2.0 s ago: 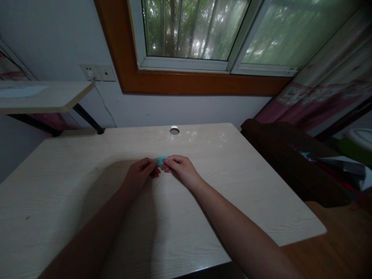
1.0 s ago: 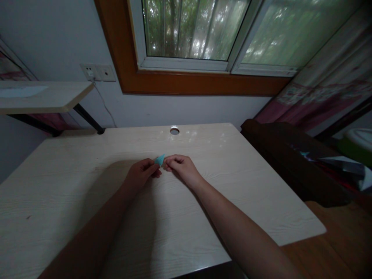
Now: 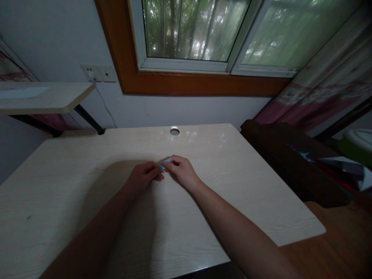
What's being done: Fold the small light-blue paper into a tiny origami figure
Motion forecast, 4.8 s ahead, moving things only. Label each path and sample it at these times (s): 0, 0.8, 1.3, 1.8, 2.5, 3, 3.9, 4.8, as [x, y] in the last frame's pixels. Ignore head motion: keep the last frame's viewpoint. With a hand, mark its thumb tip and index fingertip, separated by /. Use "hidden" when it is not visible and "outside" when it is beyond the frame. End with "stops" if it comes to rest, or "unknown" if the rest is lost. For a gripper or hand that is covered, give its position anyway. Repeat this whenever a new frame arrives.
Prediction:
small light-blue origami paper: [165, 164] [166, 161] [165, 162] [163, 160] stops
left hand: [162, 169]/[162, 176] [158, 165]/[159, 169] [159, 165]/[161, 173] [159, 166]/[161, 172] [156, 162]/[157, 168] [157, 164]/[157, 170] [160, 169]/[158, 166] [155, 164]/[155, 163]
right hand: [163, 164]/[165, 168] [169, 157]/[169, 164] [167, 159]/[166, 162] [164, 162]/[165, 166] [165, 162]/[165, 159] [164, 166]/[164, 161] [165, 165]/[164, 163] [165, 163]/[163, 158]

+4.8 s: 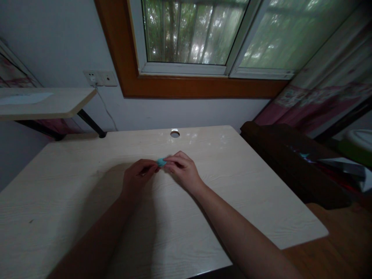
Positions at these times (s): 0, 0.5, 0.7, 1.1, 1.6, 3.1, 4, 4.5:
right hand: [166, 166]/[164, 161] [166, 165]/[165, 162] [167, 163]/[167, 161] [167, 166]/[167, 160] [165, 165]/[166, 166] [167, 161]/[167, 163] [163, 167]/[163, 168] [163, 167]/[164, 169]

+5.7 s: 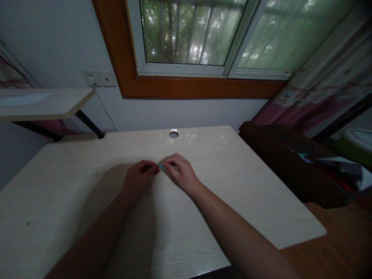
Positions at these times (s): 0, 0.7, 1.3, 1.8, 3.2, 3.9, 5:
left hand: [157, 167]/[155, 167] [158, 166]/[158, 169] [160, 169]/[160, 174] [159, 168]/[159, 174] [161, 171]/[160, 168] [159, 167]/[155, 167] [159, 169]/[158, 167]
right hand: [165, 165]/[164, 166] [164, 165]/[164, 161] [170, 160]/[169, 156] [167, 162]/[164, 159] [166, 167]/[164, 162] [166, 165]/[168, 155] [168, 165]/[171, 156]

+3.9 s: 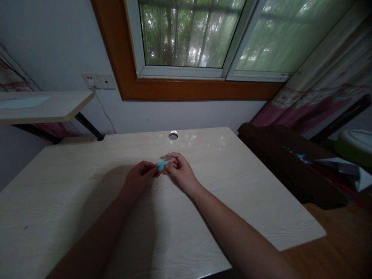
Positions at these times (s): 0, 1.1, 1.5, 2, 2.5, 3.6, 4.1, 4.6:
right hand: [166, 167]/[167, 157] [167, 167]/[170, 158] [166, 169]/[166, 165] [166, 170]/[163, 170] [163, 172]/[162, 171] [163, 170]/[163, 168] [162, 173]/[162, 169] [163, 170]/[163, 165]

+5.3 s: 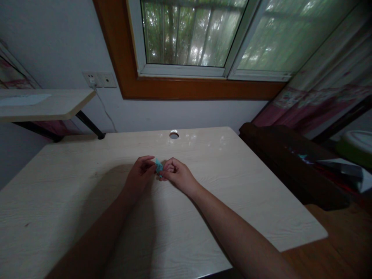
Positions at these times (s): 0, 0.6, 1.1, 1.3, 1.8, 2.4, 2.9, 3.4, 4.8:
left hand: [155, 166]/[153, 159] [158, 168]/[153, 166] [154, 167]/[151, 165] [155, 169]/[152, 166] [157, 171]/[153, 169] [159, 171]/[156, 165] [160, 172]/[155, 163] [161, 172]/[155, 163] [156, 167]/[156, 160]
right hand: [160, 174]/[165, 170] [159, 174]/[162, 173] [161, 171]/[159, 167] [159, 175]/[157, 170] [160, 176]/[159, 170] [162, 172]/[163, 170] [162, 172]/[165, 165] [167, 168]/[171, 157] [164, 173]/[166, 159]

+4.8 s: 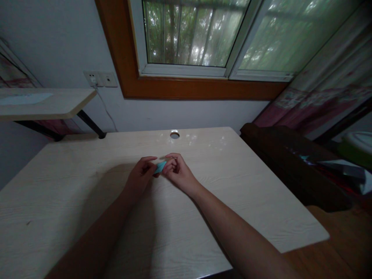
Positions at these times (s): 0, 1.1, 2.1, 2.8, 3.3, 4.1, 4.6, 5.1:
left hand: [157, 167]/[156, 160] [157, 167]/[157, 163] [157, 167]/[157, 164] [161, 171]/[159, 168] [156, 168]/[156, 166] [157, 170]/[157, 168] stops
right hand: [164, 173]/[167, 158] [162, 173]/[165, 161] [162, 174]/[164, 160] [165, 167]/[164, 167] [166, 165]/[165, 161] [164, 167]/[162, 164] [165, 167]/[162, 162] [165, 167]/[163, 166]

